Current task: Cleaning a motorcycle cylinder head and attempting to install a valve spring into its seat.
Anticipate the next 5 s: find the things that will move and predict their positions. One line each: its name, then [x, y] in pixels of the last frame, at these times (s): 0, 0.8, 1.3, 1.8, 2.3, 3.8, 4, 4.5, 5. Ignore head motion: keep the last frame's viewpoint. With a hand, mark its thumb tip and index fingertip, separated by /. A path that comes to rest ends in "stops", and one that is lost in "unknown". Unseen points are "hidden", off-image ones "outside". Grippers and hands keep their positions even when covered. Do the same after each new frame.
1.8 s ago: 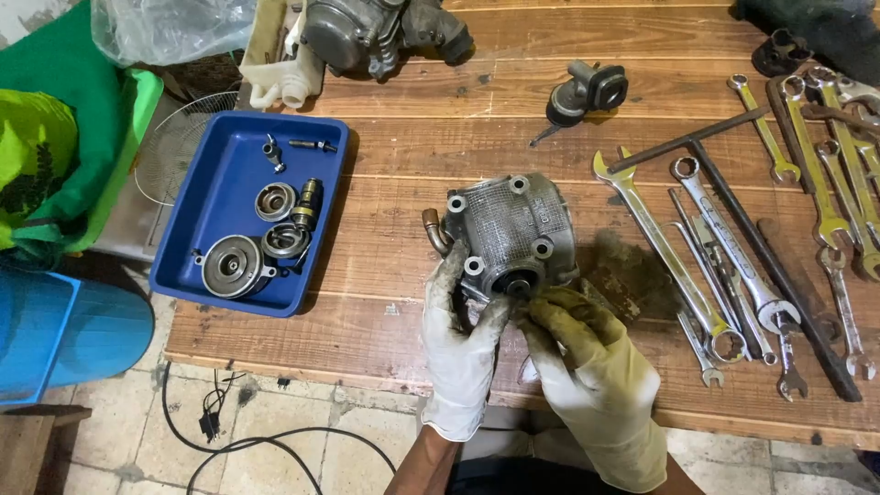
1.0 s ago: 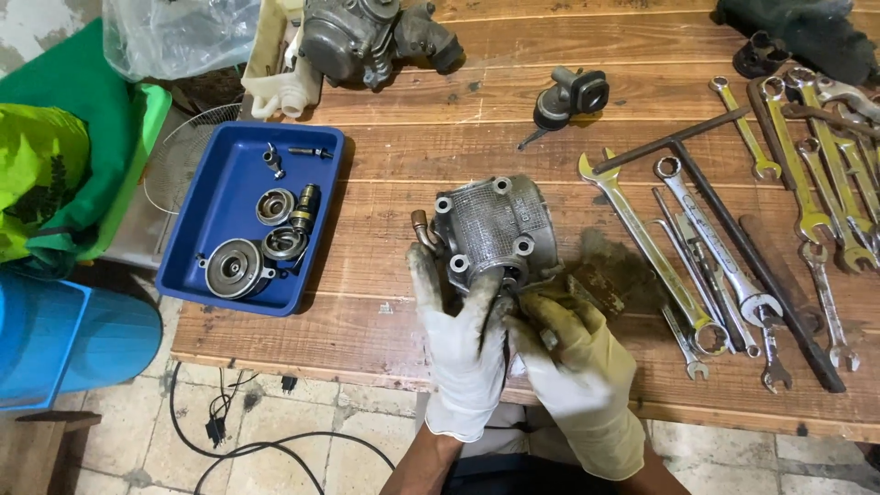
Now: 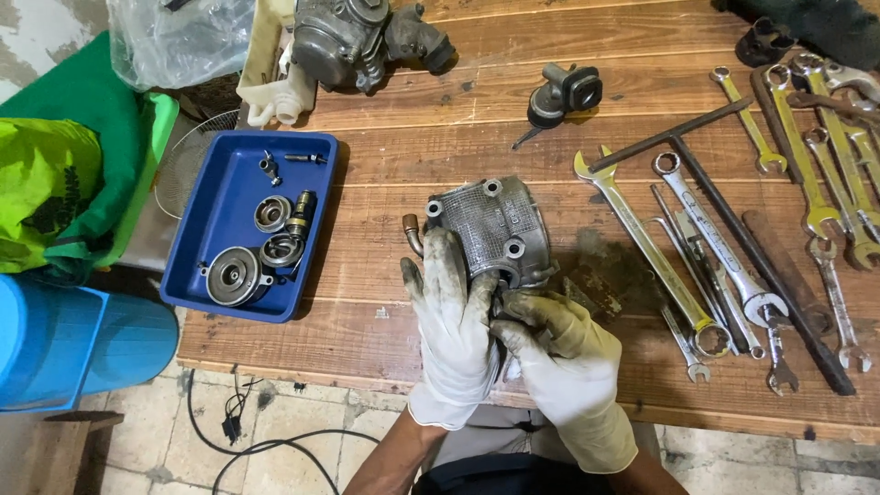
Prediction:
dark coiled valve spring: [493, 320] [492, 354] [502, 330] [506, 323] [500, 309] [513, 295] [515, 289] [522, 290] [510, 287]
left hand: [478, 287]/[491, 268] [490, 372]/[486, 326] [496, 368]/[502, 338] [485, 341]/[483, 311] [487, 337]/[484, 310] [522, 348]/[504, 315] [527, 341]/[515, 307] [506, 363]/[486, 309] [524, 365]/[522, 310]
right hand: [498, 328]/[520, 304] [497, 367]/[509, 362] [508, 358]/[515, 348] [507, 346]/[537, 341] [501, 335]/[522, 320] [523, 316]/[547, 290] [531, 304]/[555, 281] [531, 301]/[562, 278] [525, 298]/[559, 276]

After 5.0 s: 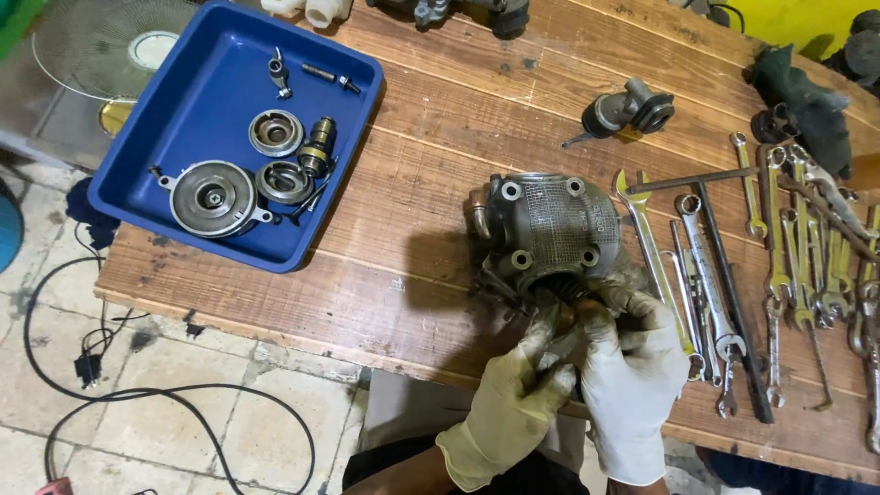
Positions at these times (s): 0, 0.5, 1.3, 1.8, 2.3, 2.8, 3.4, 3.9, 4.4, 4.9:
dark coiled valve spring: [568, 290] [567, 290] [570, 296] [565, 298] stops
left hand: [570, 370]/[567, 315] [571, 376]/[573, 341] [543, 322]/[550, 225] [542, 324]/[547, 224] [542, 325]/[544, 227] [542, 319]/[544, 226] [546, 315]/[548, 227] [542, 312]/[546, 228] [543, 315]/[544, 232] [547, 302]/[547, 226]
right hand: [592, 307]/[618, 291] [588, 301]/[604, 279] [613, 300]/[615, 301] [593, 302]/[606, 299] [587, 310]/[592, 311] [565, 311]/[581, 312] [551, 321]/[567, 314] [570, 327]/[574, 302] [551, 313]/[571, 306] [541, 320]/[556, 311]

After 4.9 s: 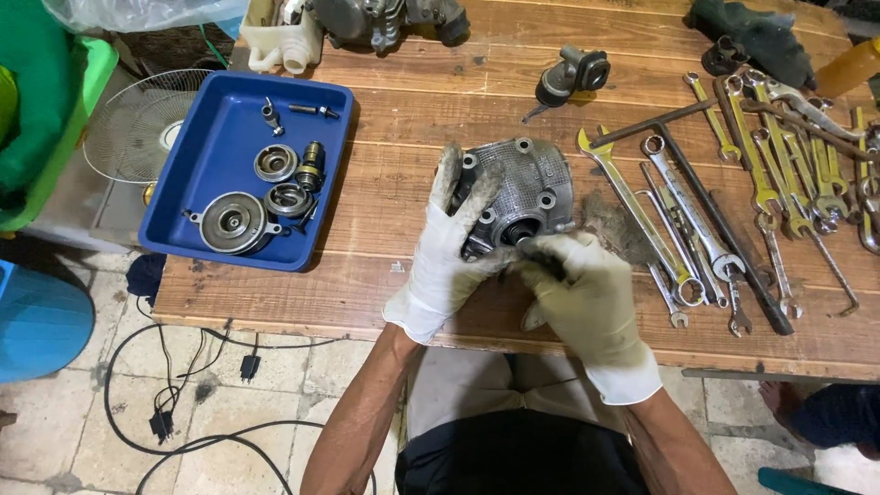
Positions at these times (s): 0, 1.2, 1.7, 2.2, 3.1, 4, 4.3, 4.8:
left hand: [519, 247]/[492, 175] [535, 250]/[496, 193] [528, 249]/[522, 223] [534, 261]/[522, 231] [547, 289]/[533, 257] [546, 289]/[518, 251] [545, 294]/[517, 247] [549, 288]/[514, 245]
right hand: [514, 261]/[522, 248] [534, 249]/[535, 236] [536, 251]/[538, 226] [556, 256]/[539, 227] [549, 266]/[553, 239] [539, 254]/[547, 232] [551, 260]/[553, 234] [546, 257]/[541, 237]

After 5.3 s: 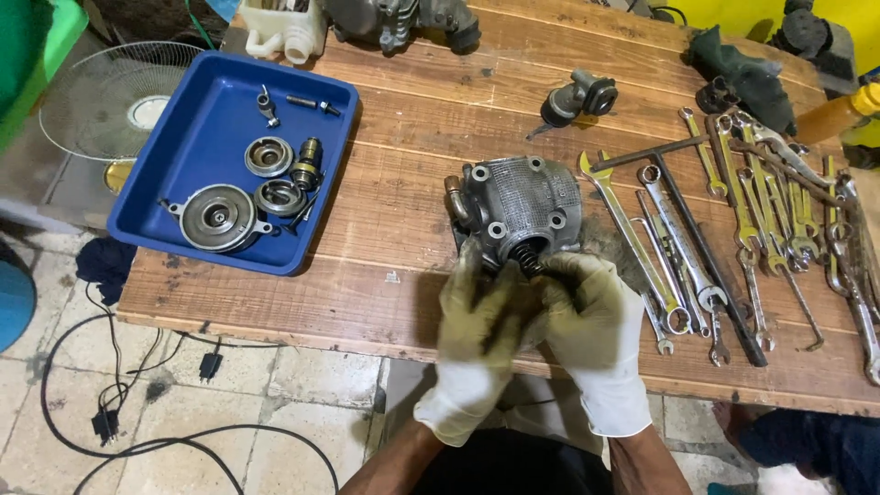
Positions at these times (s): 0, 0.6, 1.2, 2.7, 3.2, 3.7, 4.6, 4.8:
grey metal cylinder head: [520, 210] [524, 213] [522, 222] [543, 221] [534, 218] [534, 220] [534, 218] [524, 209]
dark coiled valve spring: [529, 260] [527, 259] [536, 265] [554, 258] [546, 259] [546, 261] [538, 246] [521, 229]
left hand: [514, 314]/[511, 269] [520, 206]/[488, 146] [513, 226]/[468, 177] [557, 276]/[489, 181] [544, 274]/[488, 183] [540, 272]/[477, 190] [537, 252]/[472, 167] [518, 220]/[458, 153]
right hand: [554, 287]/[546, 263] [531, 291]/[535, 271] [542, 293]/[551, 270] [557, 261]/[559, 213] [555, 263]/[558, 225] [558, 264]/[566, 233] [549, 260]/[554, 214] [561, 234]/[552, 191]

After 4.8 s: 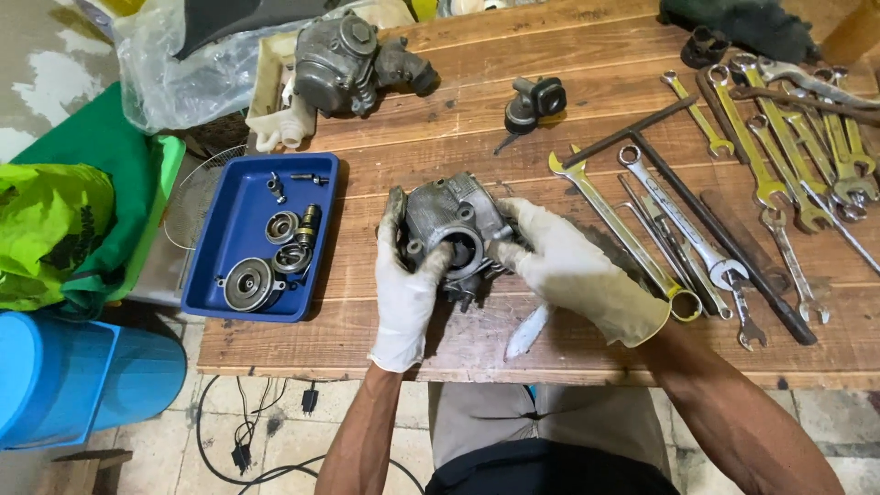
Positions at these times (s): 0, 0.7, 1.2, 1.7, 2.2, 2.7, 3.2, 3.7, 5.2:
grey metal cylinder head: [452, 234] [437, 206] [426, 190] [421, 176] [430, 166] [422, 158] [424, 163] [430, 173] [459, 245]
dark coiled valve spring: [458, 252] [416, 201] [407, 170] [405, 145] hidden hidden hidden [411, 138] [477, 278]
left hand: [454, 244]/[396, 196] [393, 179]/[386, 166] [441, 249]/[390, 160] [416, 222]/[387, 127] [428, 199]/[398, 123] [383, 147]/[372, 111] [396, 143]/[385, 108] [421, 206]/[401, 123] [470, 324]/[461, 274]
right hand: [484, 251]/[477, 211] [469, 253]/[479, 180] [454, 223]/[465, 155] [439, 195]/[452, 138] [439, 179]/[458, 128] [457, 185]/[472, 126] [457, 188]/[472, 139] [472, 211]/[468, 172] [522, 272]/[508, 247]

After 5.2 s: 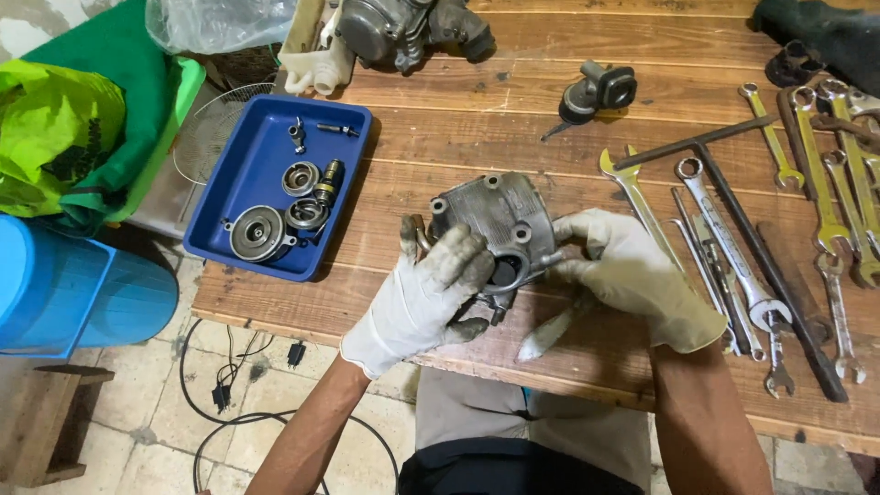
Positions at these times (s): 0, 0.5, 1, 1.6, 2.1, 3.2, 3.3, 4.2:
left hand: [486, 318]/[489, 267] [513, 293]/[450, 203] [507, 290]/[446, 200] [508, 292]/[447, 201] [464, 260]/[411, 190] [470, 275]/[422, 216] [469, 281]/[421, 218] [427, 277]/[399, 224]
right hand: [553, 274]/[543, 246] [545, 296]/[529, 240] [512, 290]/[530, 235] [499, 297]/[519, 254] [537, 290]/[551, 245] [595, 317]/[598, 291] [594, 320]/[595, 294] [597, 315]/[597, 306]

